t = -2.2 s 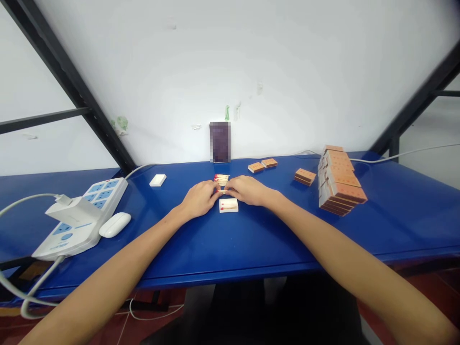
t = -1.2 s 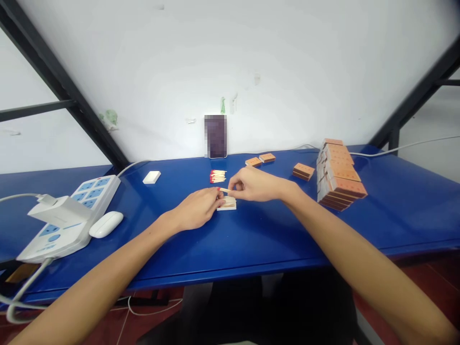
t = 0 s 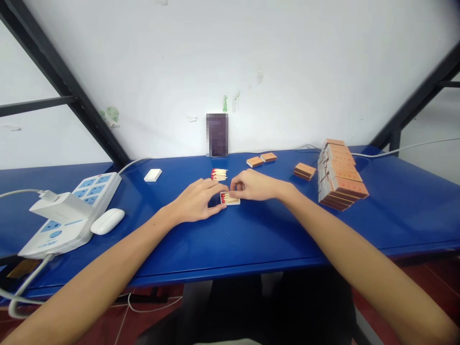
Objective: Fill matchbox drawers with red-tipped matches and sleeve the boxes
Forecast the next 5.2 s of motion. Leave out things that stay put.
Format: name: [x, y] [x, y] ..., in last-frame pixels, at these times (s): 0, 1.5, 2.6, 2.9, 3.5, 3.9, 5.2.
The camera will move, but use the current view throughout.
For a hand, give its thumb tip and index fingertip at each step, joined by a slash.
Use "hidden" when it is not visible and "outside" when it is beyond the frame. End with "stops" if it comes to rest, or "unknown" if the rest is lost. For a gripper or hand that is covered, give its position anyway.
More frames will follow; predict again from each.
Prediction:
left hand: [226, 205]/[227, 194] [212, 189]/[216, 179] [212, 189]/[216, 184] [211, 189]/[215, 181] stops
right hand: [232, 196]/[235, 198] [230, 185]/[223, 184] [233, 183]/[221, 183] [233, 183]/[222, 183] [233, 181]/[222, 179] stops

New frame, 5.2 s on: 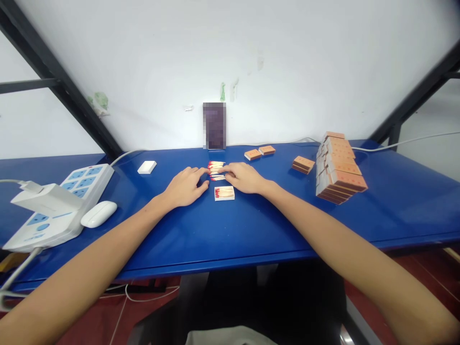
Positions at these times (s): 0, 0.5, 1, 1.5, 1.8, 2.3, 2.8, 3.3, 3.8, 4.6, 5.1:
left hand: [208, 182]/[209, 175] [209, 183]/[211, 176] [210, 182]/[211, 173] [210, 182]/[211, 173] [209, 182]/[210, 173] [210, 182]/[211, 175] [212, 183]/[212, 174] [217, 181]/[213, 177] stops
right hand: [227, 175]/[217, 173] [228, 174]/[218, 174] [228, 174]/[218, 172] [228, 174]/[218, 173] [228, 174]/[217, 172] [228, 174]/[217, 173] [223, 177]/[219, 176] [221, 179]/[219, 180] [222, 179]/[220, 182] stops

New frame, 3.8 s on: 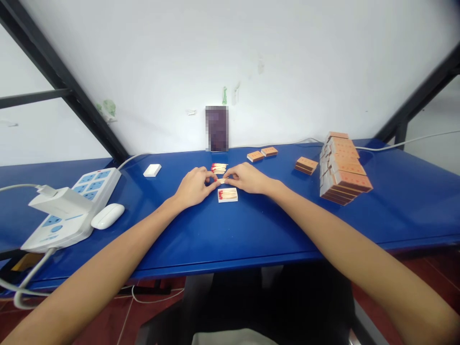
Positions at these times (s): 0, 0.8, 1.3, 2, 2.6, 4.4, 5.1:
small bunch of red-tipped matches: [221, 180] [222, 181] [221, 180] [222, 179] [228, 194] hidden hidden
left hand: [221, 182]/[217, 184] [220, 182]/[218, 181] [219, 182]/[215, 183] [220, 181]/[216, 184] [225, 192]/[219, 195] unknown
right hand: [225, 181]/[224, 183] [225, 181]/[225, 183] [225, 180]/[227, 182] [225, 180]/[228, 183] [231, 196]/[236, 199] [229, 197]/[228, 196] [227, 196]/[228, 197]

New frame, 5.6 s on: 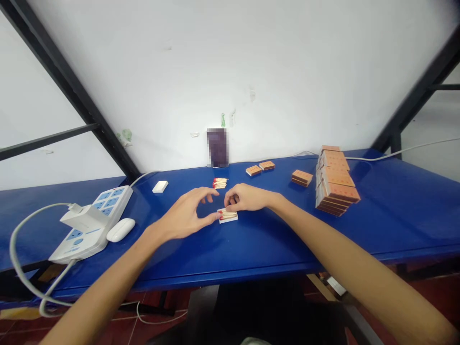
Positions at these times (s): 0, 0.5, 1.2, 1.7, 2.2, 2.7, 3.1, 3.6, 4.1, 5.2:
left hand: [219, 219]/[219, 202] [212, 188]/[215, 186] [213, 191]/[216, 191] [213, 192]/[215, 194] [215, 193]/[216, 195] [211, 192]/[215, 190] [210, 191]/[216, 190] [211, 192]/[216, 191] [214, 193]/[215, 194] [211, 192]/[218, 190]
right hand: [228, 212]/[227, 212] [226, 192]/[219, 188] [226, 193]/[221, 191] [226, 193]/[226, 194] [225, 193]/[223, 192] [228, 192]/[226, 194] [229, 192]/[227, 194] [227, 191]/[227, 191] [227, 189]/[227, 190] [228, 189]/[221, 187]

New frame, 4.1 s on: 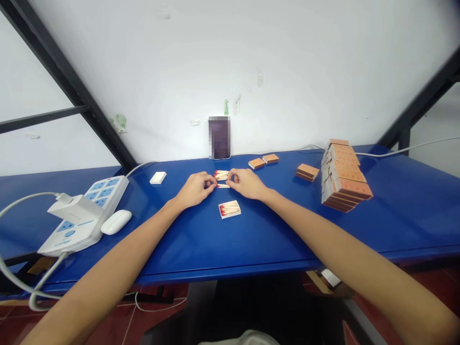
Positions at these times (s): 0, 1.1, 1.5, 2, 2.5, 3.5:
left hand: [215, 185]/[216, 187] [211, 184]/[219, 182] [211, 184]/[219, 182] [221, 188]/[219, 188] [222, 191]/[218, 194] [223, 192]/[218, 194]
right hand: [228, 182]/[229, 182] [229, 181]/[222, 180] [230, 183]/[223, 183] [226, 186]/[226, 191] [228, 191]/[227, 194] [228, 191]/[227, 192]

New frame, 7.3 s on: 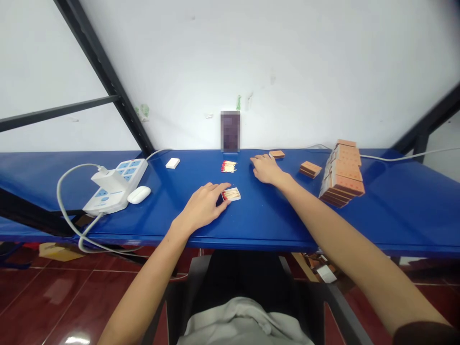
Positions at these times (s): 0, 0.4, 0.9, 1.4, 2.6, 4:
white matchbox drawer: [231, 195] [229, 188] [230, 189] [225, 187] hidden hidden
orange matchbox sleeve: [260, 158] [244, 184] [243, 186] [233, 186] [311, 164] [311, 164]
white matchbox drawer: [172, 163] [172, 163] [172, 163] [172, 163] [186, 164] [233, 195]
left hand: [229, 201]/[231, 185] [227, 193]/[225, 182] [229, 196]/[230, 185] [227, 195]/[230, 180] [188, 166]/[189, 158] [221, 175]/[224, 178]
right hand: [255, 169]/[251, 161] [243, 192]/[230, 179] [239, 194]/[230, 182] [227, 195]/[221, 182] [302, 162]/[302, 154] [229, 170]/[225, 163]

